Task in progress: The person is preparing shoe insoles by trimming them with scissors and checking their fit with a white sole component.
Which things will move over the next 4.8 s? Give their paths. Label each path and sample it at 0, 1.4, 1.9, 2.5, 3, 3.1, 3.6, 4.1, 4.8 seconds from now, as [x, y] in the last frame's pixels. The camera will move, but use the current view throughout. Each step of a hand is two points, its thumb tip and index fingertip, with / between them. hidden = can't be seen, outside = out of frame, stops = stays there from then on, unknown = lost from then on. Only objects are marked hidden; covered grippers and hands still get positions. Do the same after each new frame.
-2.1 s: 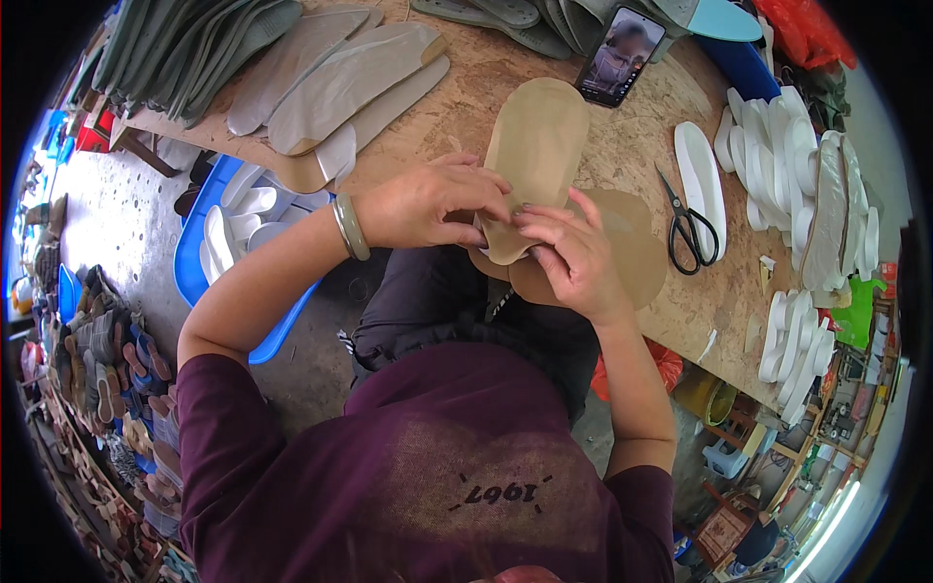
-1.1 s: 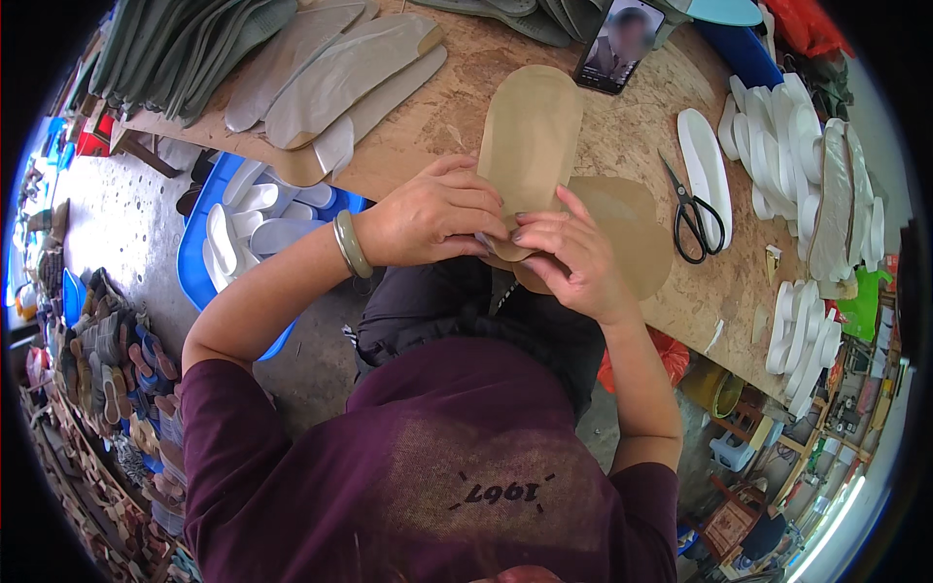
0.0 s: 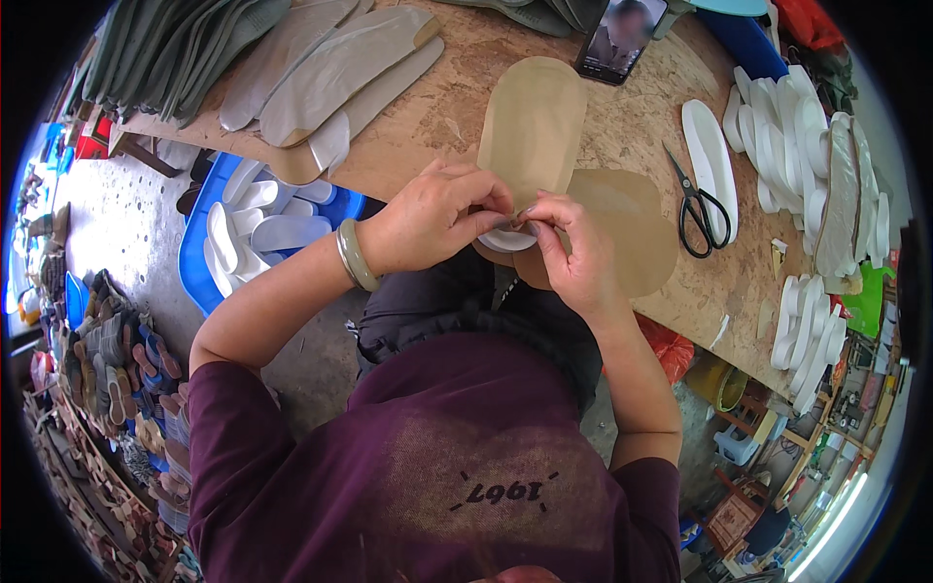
tan fabric-covered insole: [531, 147] [532, 151] [530, 152] [530, 153] [529, 154] [532, 154] [536, 177] [513, 176] [491, 127]
left hand: [491, 221]/[499, 211] [470, 243]/[483, 231] [474, 245]/[484, 234] [481, 249]/[492, 238] [487, 245]/[498, 238] [487, 247]/[496, 243] [498, 275]/[511, 279] [451, 218]/[418, 150] [465, 174]/[486, 117]
right hand: [533, 221]/[533, 212] [510, 257]/[516, 235] [519, 254]/[520, 242] [528, 264]/[531, 248] [579, 233]/[586, 209] [615, 234]/[622, 212] [603, 210]/[556, 169] [529, 230]/[555, 157] [668, 263]/[673, 244]

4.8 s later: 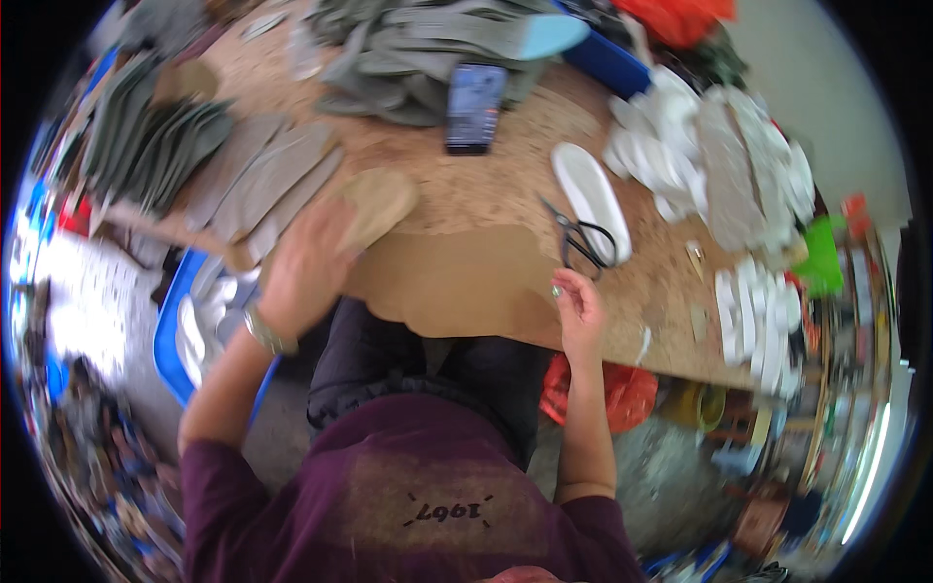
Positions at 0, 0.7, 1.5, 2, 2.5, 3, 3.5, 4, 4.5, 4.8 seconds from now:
tan fabric-covered insole: [362, 216] [323, 241] stops
white dimpled sole: hidden hidden [817, 265] [511, 277] [506, 362] [489, 362] [515, 362] [503, 354] [546, 340] [558, 315]
black-handled scissors: [576, 235] [576, 235] [576, 235] [576, 235] [576, 235] [623, 248] [633, 282] stops
left hand: [347, 257]/[351, 209] [447, 324]/[468, 287] [453, 304]/[459, 256] [487, 385]/[472, 277] [445, 394]/[480, 338] [432, 397]/[463, 341] [459, 396]/[494, 341] [417, 359]/[432, 325] [411, 347]/[408, 310] [404, 338]/[400, 317]
right hand: [554, 289]/[554, 271] [781, 292]/[806, 309] [797, 305]/[805, 293] [527, 386]/[523, 356] [597, 277]/[614, 259] [626, 276]/[632, 250] [613, 333]/[611, 293] [592, 339]/[597, 301] [618, 316]/[613, 292] [620, 300]/[608, 280]

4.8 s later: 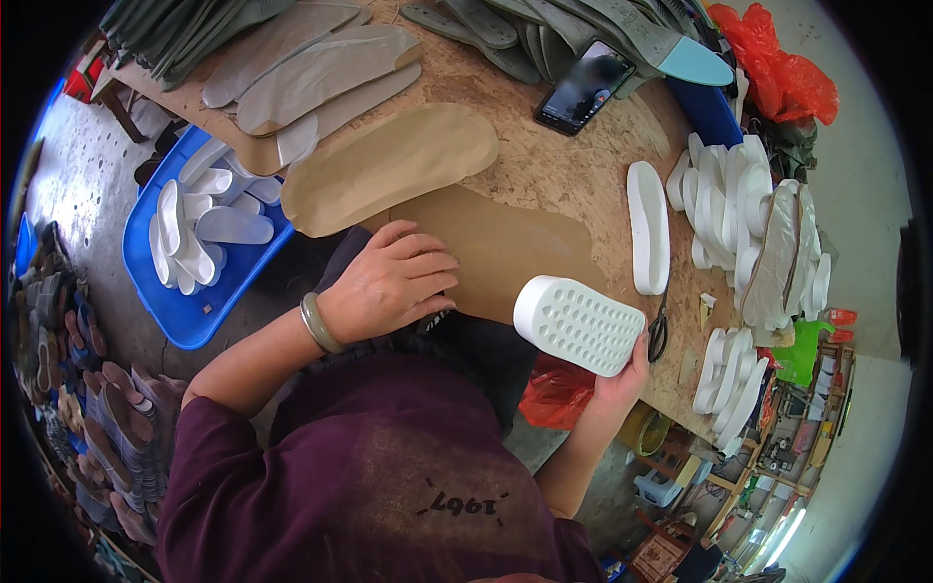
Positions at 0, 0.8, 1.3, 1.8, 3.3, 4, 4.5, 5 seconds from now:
white dimpled sole: [579, 325] [546, 307] [544, 307] [541, 305] [549, 293] [356, 91] [531, 272] [453, 134]
flat brown oval fabric piece: [513, 273] [513, 273] [513, 273] [513, 273] [513, 273] [513, 280] [559, 319] [545, 283]
left hand: [444, 306]/[449, 282] [430, 307]/[438, 286] [432, 307]/[436, 285] [432, 305]/[437, 285] [500, 316]/[555, 285] [339, 126]/[345, 94] [483, 321]/[542, 268] [441, 237]/[414, 127]
right hand: [642, 337]/[637, 313] [624, 307]/[619, 287] [620, 305]/[615, 285] [617, 306]/[616, 287] [602, 298]/[600, 278] [589, 302]/[595, 282] [591, 313]/[596, 295] [514, 305]/[520, 290]

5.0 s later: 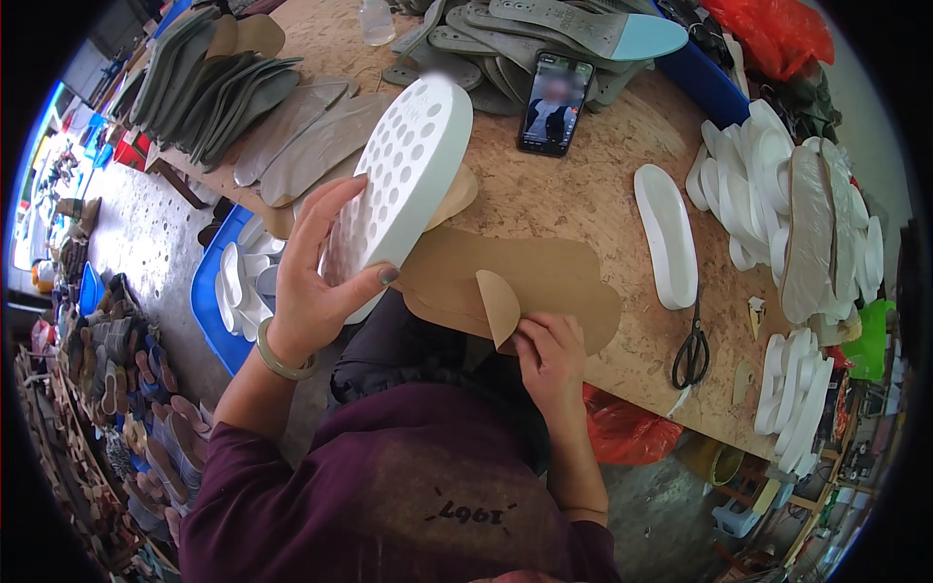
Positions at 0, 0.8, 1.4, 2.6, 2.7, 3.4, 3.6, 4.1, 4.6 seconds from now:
white dimpled sole: [394, 187] [506, 351] [538, 343] [520, 367] [521, 367] [543, 359] [541, 337] stops
flat brown oval fabric piece: [551, 310] [526, 303] stops
left hand: [396, 276]/[364, 188] [480, 397]/[524, 350] [468, 375]/[484, 297] [454, 396]/[464, 333] [454, 397]/[465, 333] [434, 348]/[431, 314] stops
right hand: [522, 336]/[522, 320] [591, 349]/[599, 308] [624, 349]/[629, 312] [527, 417]/[521, 370] [530, 416]/[523, 371] [554, 394]/[540, 355] [555, 375]/[536, 330] stops

